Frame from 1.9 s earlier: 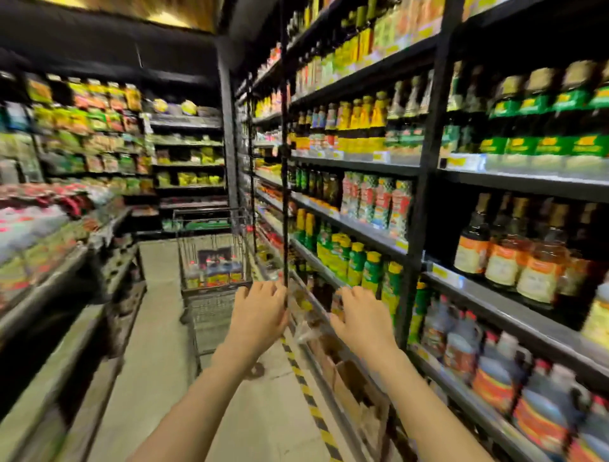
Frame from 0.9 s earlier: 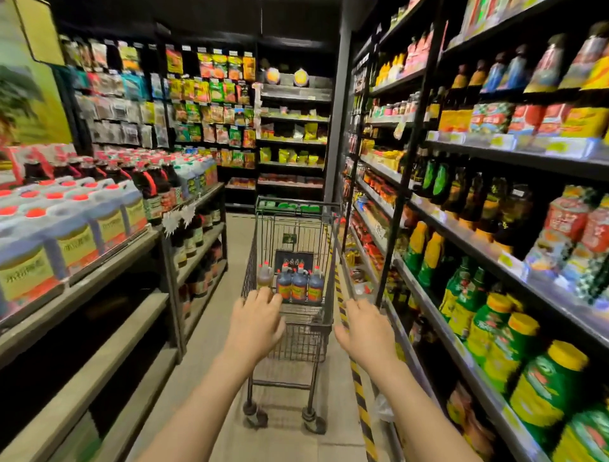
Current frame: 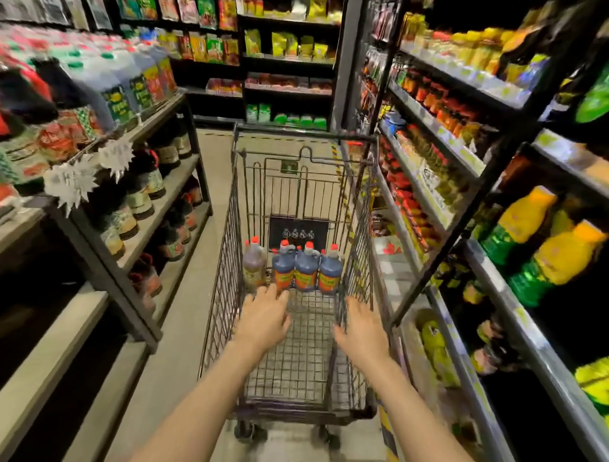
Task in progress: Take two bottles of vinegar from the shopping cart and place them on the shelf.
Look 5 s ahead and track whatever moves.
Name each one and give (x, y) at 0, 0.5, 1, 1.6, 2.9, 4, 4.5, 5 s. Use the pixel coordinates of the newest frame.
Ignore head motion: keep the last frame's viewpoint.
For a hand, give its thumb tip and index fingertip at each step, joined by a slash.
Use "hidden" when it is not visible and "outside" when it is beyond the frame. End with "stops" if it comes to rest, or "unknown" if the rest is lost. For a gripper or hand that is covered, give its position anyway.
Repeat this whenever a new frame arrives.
dark vinegar jug with red cap and orange-yellow label: (306, 269) (306, 269) (306, 269) (308, 268) (299, 256) (380, 138) (535, 219) hidden
dark vinegar jug with red cap and orange-yellow label: (330, 271) (330, 271) (330, 271) (335, 270) (326, 252) (475, 149) outside hidden
left hand: (290, 309)/(286, 289) (309, 274)/(305, 265) (312, 282)/(295, 276) (312, 282)/(297, 270) (307, 261)/(292, 256) (393, 134)/(365, 133) (552, 229)/(503, 199) unknown
right hand: (333, 317)/(347, 291) (327, 277)/(340, 263) (319, 289)/(339, 281) (320, 282)/(342, 280) (313, 263)/(339, 261) (445, 157)/(488, 156) outside unknown

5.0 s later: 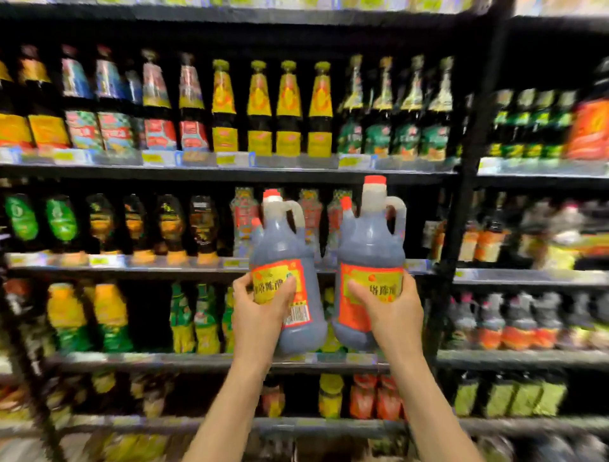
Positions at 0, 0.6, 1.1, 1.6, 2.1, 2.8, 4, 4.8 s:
dark vinegar jug with red cap and orange-yellow label: (285, 278) (575, 277) outside outside outside outside outside outside
dark vinegar jug with red cap and orange-yellow label: (369, 269) outside outside outside outside outside outside outside
left hand: (297, 275)/(265, 271) (602, 275)/(543, 265) outside outside outside outside outside outside
right hand: (348, 282)/(379, 266) outside outside outside outside outside outside outside

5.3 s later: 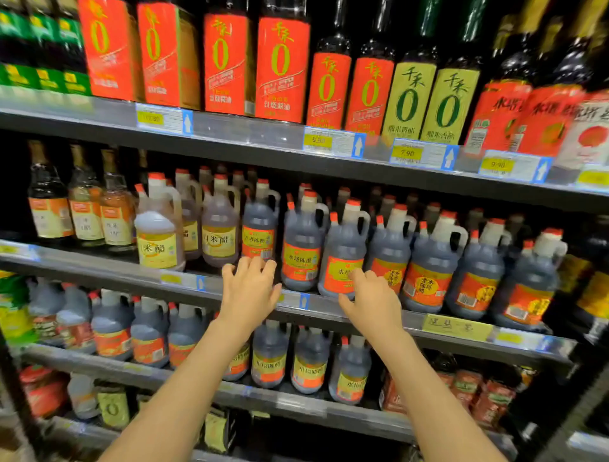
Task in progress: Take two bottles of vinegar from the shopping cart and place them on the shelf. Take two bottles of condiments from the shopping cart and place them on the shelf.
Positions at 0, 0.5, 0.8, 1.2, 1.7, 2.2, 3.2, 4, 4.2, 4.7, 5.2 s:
left hand: (269, 299)/(262, 278) (146, 333)/(135, 305) outside unknown
right hand: (340, 287)/(353, 275) (231, 301)/(243, 273) outside/(11, 306) outside unknown

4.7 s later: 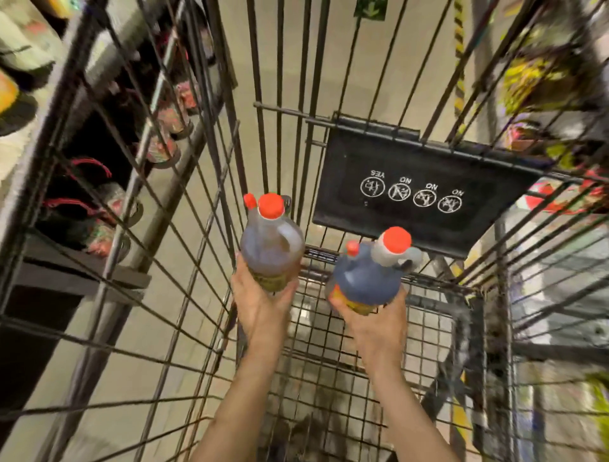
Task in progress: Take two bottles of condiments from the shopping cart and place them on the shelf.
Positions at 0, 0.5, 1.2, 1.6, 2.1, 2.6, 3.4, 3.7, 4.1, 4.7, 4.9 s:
pale rice vinegar jug with red cap and yellow label: (271, 246) (297, 259) (322, 274) (403, 330) hidden hidden hidden hidden hidden hidden hidden
dark vinegar jug with red cap and orange-yellow label: (371, 273) (389, 273) (407, 289) outside hidden hidden hidden hidden hidden hidden hidden
left hand: (298, 281)/(244, 251) (317, 294)/(263, 262) (348, 300)/(301, 260) (429, 352)/(330, 268) unknown
right hand: (327, 299)/(376, 273) (342, 299)/(393, 278) (360, 311)/(419, 291) (577, 453)/outside unknown

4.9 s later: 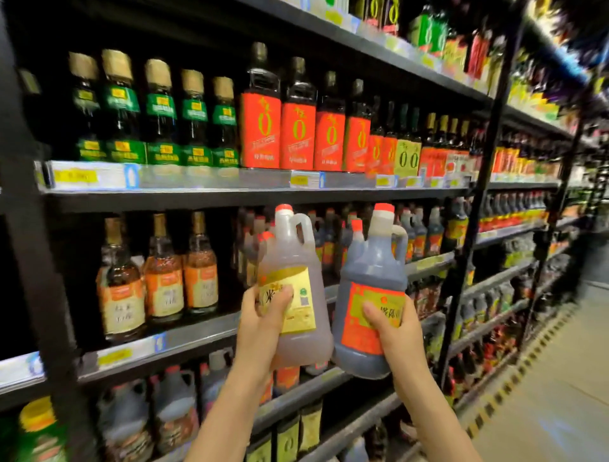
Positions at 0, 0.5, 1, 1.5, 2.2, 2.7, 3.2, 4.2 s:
pale rice vinegar jug with red cap and yellow label: (292, 291) (339, 273) (331, 254) (314, 251) (310, 257) stops
dark vinegar jug with red cap and orange-yellow label: (370, 295) (387, 274) (363, 251) (341, 246) (341, 250) (339, 252) (338, 253) (334, 253)
left hand: (288, 289)/(278, 282) (349, 265)/(325, 266) (337, 251)/(318, 247) (323, 251)/(303, 251) (322, 270)/(293, 255) (324, 269)/(293, 258) (321, 271)/(289, 263) (320, 277)/(292, 265)
right hand: (362, 301)/(376, 289) (382, 278)/(388, 271) (360, 257)/(363, 245) (335, 256)/(343, 241) (336, 265)/(347, 248) (335, 267)/(343, 252) (333, 267)/(342, 253) (330, 267)/(344, 250)

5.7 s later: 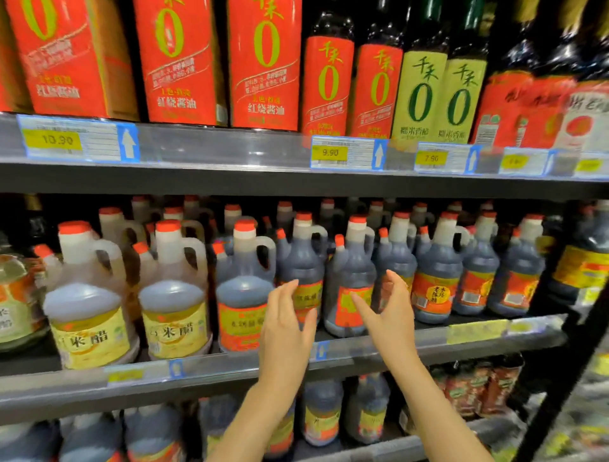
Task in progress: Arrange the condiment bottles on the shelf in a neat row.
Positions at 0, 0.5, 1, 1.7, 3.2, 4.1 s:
dark vinegar jug with red cap and orange-yellow label: (302, 271) (307, 270) (311, 283) (309, 285) (316, 287) (316, 287)
dark vinegar jug with red cap and orange-yellow label: (349, 281) (354, 280) (362, 280) (364, 281) (378, 280) (378, 280)
left hand: (311, 309)/(294, 282) (319, 293)/(278, 263) (327, 303)/(283, 273) (325, 310)/(283, 279) (424, 293)/(411, 264) (409, 284)/(401, 266)
right hand: (351, 294)/(385, 269) (345, 296)/(372, 261) (348, 299)/(382, 268) (348, 304)/(381, 272) (431, 279)/(461, 245) (437, 281)/(464, 254)

